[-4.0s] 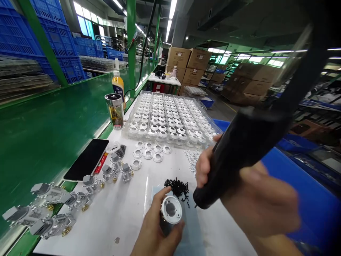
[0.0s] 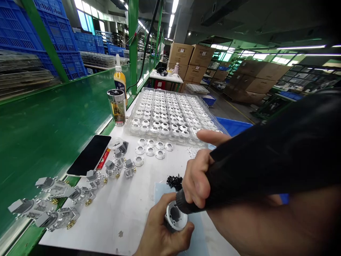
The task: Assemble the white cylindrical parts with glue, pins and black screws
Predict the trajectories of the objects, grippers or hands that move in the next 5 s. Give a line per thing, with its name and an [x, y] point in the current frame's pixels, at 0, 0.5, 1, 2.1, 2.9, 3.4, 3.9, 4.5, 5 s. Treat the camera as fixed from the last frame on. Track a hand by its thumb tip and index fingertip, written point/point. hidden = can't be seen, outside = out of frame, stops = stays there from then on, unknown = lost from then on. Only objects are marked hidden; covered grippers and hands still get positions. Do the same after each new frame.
white cylindrical part: [175, 217] [175, 217] [166, 204] [177, 221] [172, 212] [181, 218] [180, 217] stops
black electric screwdriver: [264, 158] hidden hidden [279, 180] [288, 178] [286, 174] [284, 169] [278, 170] [271, 165]
left hand: [192, 224]/[186, 202] [192, 224]/[185, 201] [175, 210]/[171, 191] [184, 220]/[182, 216] [192, 226]/[177, 198] [196, 230]/[183, 205] [194, 229]/[181, 203] [193, 226]/[188, 203] [190, 223]/[186, 201]

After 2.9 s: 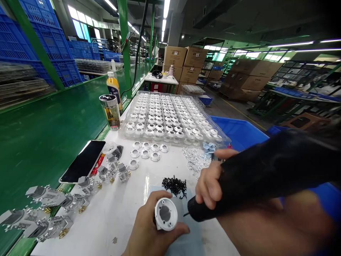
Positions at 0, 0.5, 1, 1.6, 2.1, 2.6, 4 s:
white cylindrical part: [166, 214] [174, 220] [173, 218] [172, 217] [172, 217] [161, 207] [171, 209]
black electric screwdriver: [261, 172] [256, 168] [250, 164] [243, 165] [235, 161] [259, 168] [232, 158]
left hand: [185, 227]/[171, 199] [189, 231]/[176, 206] [187, 230]/[174, 204] [186, 227]/[181, 203] [183, 224]/[180, 202] [176, 211]/[168, 191] [177, 207]/[175, 207]

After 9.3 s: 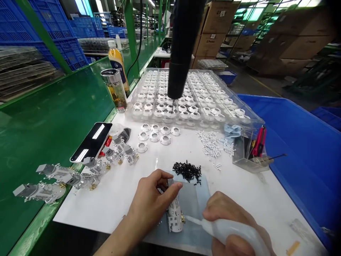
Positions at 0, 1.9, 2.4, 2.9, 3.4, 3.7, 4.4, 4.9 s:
white cylindrical part: [174, 212] [174, 211] [174, 212] [175, 212] [171, 203] [174, 186] hidden hidden
white glue bottle: hidden [243, 236] [270, 231] [289, 228] [304, 225] [300, 221] [316, 232] outside
light blue wiping cloth: [233, 131] [233, 131] [233, 131] [233, 131] [233, 131] [233, 131] [250, 151] [257, 177]
left hand: [180, 182]/[174, 180] [179, 181]/[173, 181] [179, 181]/[172, 182] [177, 181]/[169, 181] [179, 171]/[171, 175] [243, 155]/[239, 161] [268, 134]/[265, 143] [294, 174]/[284, 170]

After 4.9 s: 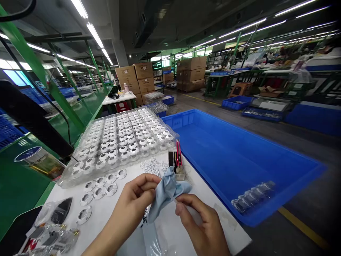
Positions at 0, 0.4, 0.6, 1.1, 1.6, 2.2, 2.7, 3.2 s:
white glue bottle: [196, 226] [195, 229] [196, 229] [197, 243] [201, 238] [200, 224] [185, 227] [172, 230]
light blue wiping cloth: [167, 191] [168, 200] [169, 203] [171, 207] [150, 188] [162, 156] stops
left hand: [161, 187]/[161, 185] [163, 196]/[162, 186] [164, 197]/[162, 184] [168, 205]/[163, 188] [143, 179]/[137, 170] [154, 170]/[161, 162] outside/[97, 235] outside/[105, 229]
right hand: [177, 201]/[174, 204] [176, 207]/[173, 208] [175, 208]/[172, 216] [179, 208]/[178, 235] [188, 208]/[183, 228] [191, 201]/[187, 210] unknown

